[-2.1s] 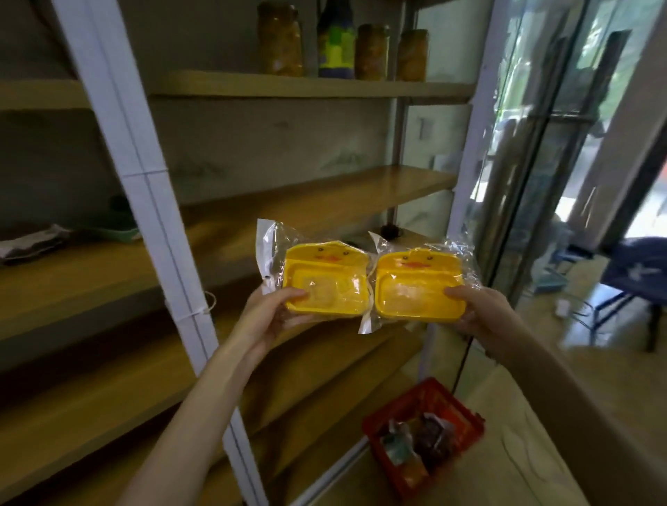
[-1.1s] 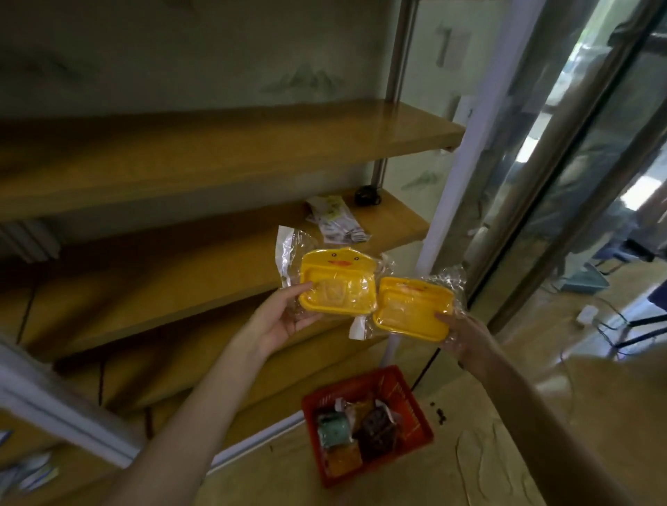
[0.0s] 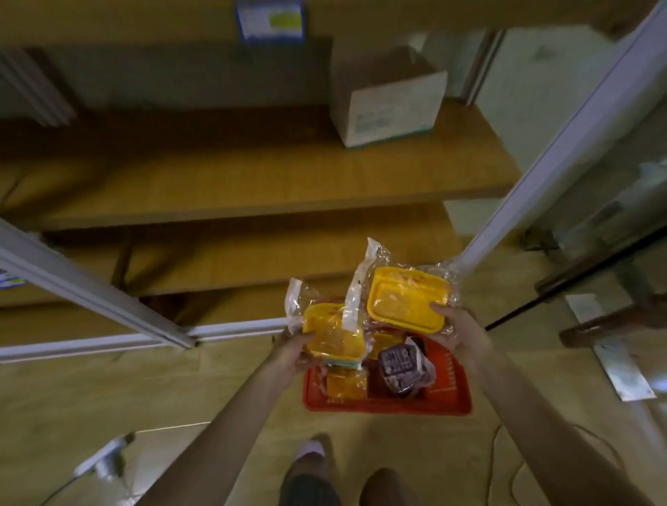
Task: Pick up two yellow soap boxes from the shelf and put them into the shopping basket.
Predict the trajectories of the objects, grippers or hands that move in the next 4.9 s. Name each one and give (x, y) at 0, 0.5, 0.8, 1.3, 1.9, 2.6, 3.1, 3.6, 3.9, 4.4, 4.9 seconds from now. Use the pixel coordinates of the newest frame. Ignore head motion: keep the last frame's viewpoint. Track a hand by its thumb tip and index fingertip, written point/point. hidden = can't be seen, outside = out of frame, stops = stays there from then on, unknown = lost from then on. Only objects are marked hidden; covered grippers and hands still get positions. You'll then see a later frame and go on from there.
yellow duck soap box: (333, 333) (353, 377) (352, 378) (349, 386) (348, 394) (348, 394) (348, 394) hidden hidden hidden hidden
yellow duck soap box: (407, 299) (376, 347) (376, 357) (372, 359) (379, 359) (374, 359) (364, 378) (349, 392) (348, 391) (345, 389) (331, 389)
left hand: (318, 336)/(316, 330) (340, 374)/(335, 364) (334, 373)/(331, 363) (329, 381)/(319, 361) (327, 371)/(325, 350) (333, 378)/(333, 380) (339, 365)/(346, 358) (332, 399)/(338, 377) (335, 398)/(336, 379) (329, 390)/(327, 383) (331, 347)/(334, 321)
right hand: (427, 306)/(427, 299) (393, 338)/(396, 334) (390, 352)/(399, 343) (387, 353)/(391, 343) (394, 354)/(398, 346) (387, 354)/(397, 344) (378, 380)/(380, 366) (356, 390)/(357, 379) (351, 390)/(355, 384) (362, 394)/(364, 385) (376, 353)/(368, 341)

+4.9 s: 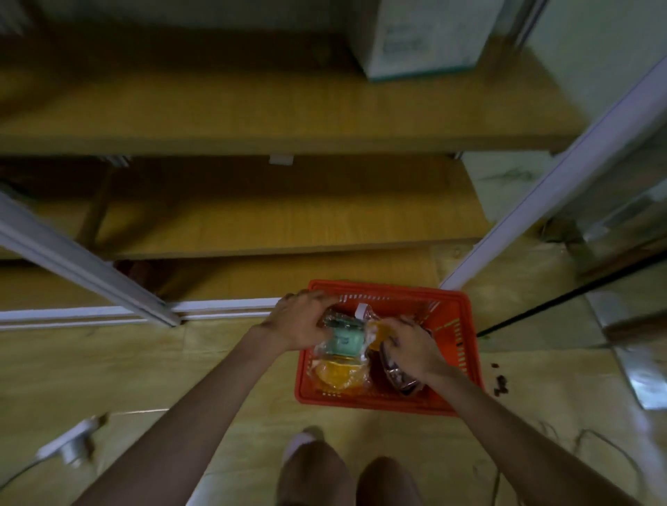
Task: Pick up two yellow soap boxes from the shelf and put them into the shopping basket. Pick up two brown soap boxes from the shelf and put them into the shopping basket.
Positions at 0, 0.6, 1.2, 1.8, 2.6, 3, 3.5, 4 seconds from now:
left hand: (334, 329)/(338, 298) (186, 133)/(232, 90) unknown
right hand: (387, 339)/(377, 325) (391, 70)/(347, 37) unknown

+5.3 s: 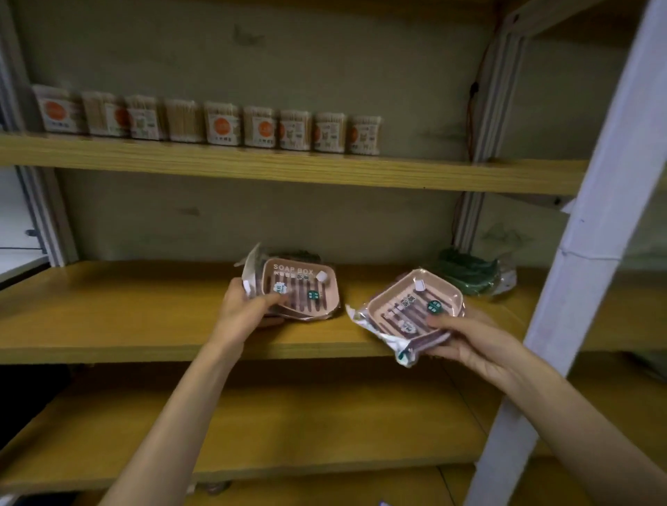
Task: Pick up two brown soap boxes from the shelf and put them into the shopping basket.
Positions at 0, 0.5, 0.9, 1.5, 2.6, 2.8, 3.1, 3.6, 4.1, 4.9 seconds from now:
brown soap box: (299, 289) (417, 326) (617, 415) outside outside outside outside outside outside hidden
brown soap box: (414, 310) (566, 356) outside outside outside outside outside outside outside outside
left hand: (285, 296)/(266, 281) (421, 345)/(391, 315) outside/(614, 396) outside outside outside outside outside outside outside
right hand: (426, 323)/(425, 301) (591, 381)/(566, 347) outside outside outside outside outside outside outside outside

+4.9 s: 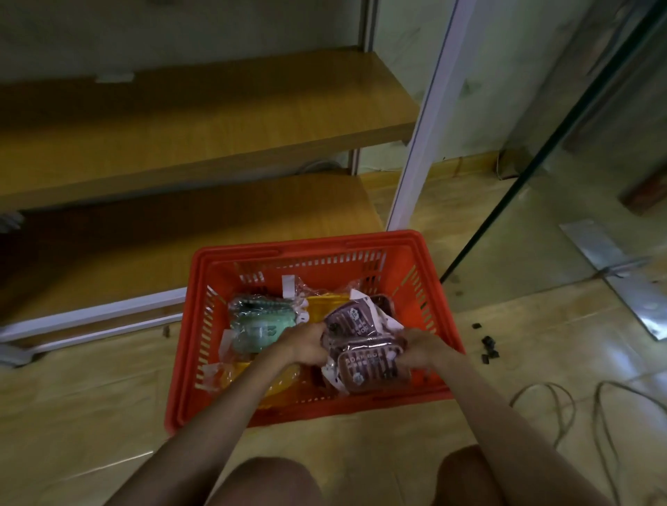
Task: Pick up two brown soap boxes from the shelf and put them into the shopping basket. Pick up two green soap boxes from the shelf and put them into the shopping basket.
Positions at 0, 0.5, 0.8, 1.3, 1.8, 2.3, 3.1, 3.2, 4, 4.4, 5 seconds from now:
brown soap box: (370, 364) (365, 364) (353, 362) stops
left hand: (327, 358)/(332, 342) (335, 350)/(333, 337) (274, 295)/(285, 260) unknown
right hand: (398, 365)/(391, 344) (385, 363)/(393, 350) (385, 306)/(393, 297) unknown

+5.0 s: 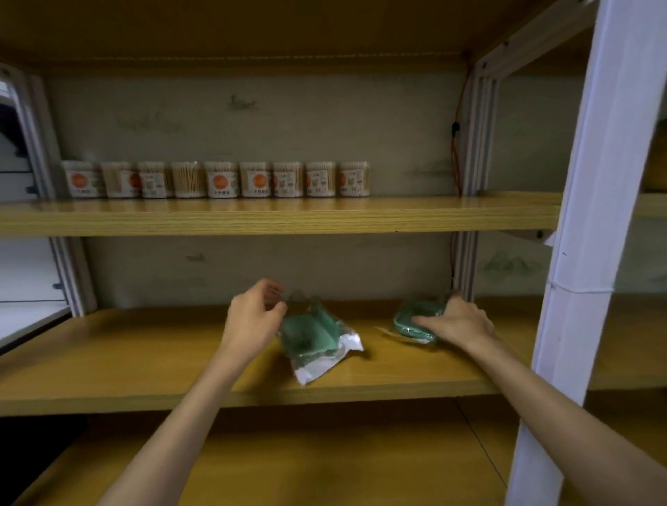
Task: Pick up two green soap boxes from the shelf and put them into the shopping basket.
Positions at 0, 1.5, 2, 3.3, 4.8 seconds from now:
green soap box: (313, 336) (380, 384) outside outside outside
green soap box: (422, 321) (496, 386) outside outside outside
left hand: (283, 302)/(283, 293) (362, 378)/(358, 370) outside/(616, 496) outside outside
right hand: (413, 318)/(445, 313) (524, 389)/(520, 370) outside outside outside

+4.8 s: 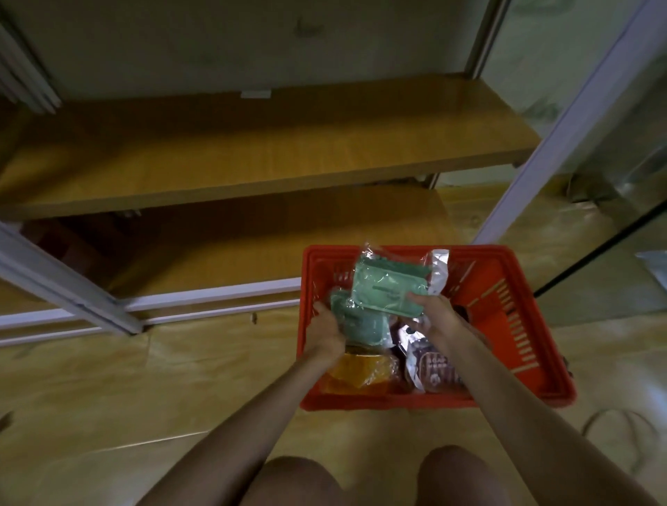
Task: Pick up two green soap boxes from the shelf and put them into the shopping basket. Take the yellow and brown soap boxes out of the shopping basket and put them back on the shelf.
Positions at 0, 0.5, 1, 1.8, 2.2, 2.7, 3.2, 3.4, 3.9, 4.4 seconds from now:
yellow duck soap box: (361, 370) (361, 370) (361, 370) (361, 370) (361, 370) (357, 357) (366, 309) (373, 321) (363, 175) hidden
brown soap box: (438, 370) (438, 370) (438, 370) (438, 370) (449, 369) (442, 367) (451, 347) (462, 322) (557, 182) hidden
green soap box: (390, 286) (392, 308) (357, 348) (377, 351) stops
left hand: (333, 330)/(321, 304) (333, 331)/(335, 302) (325, 295)/(348, 277) (330, 370)/(342, 363) (341, 360)/(347, 350) (350, 331)/(349, 319) (340, 300)/(336, 302) (343, 313)/(338, 293) (315, 73)/(312, 122) unknown
right hand: (402, 296)/(403, 293) (407, 317)/(405, 310) (378, 334)/(385, 309) (437, 346)/(440, 319) (474, 364)/(473, 346) (459, 377)/(460, 363) (464, 338)/(464, 331) (475, 307)/(468, 307) (594, 157)/(544, 182) unknown

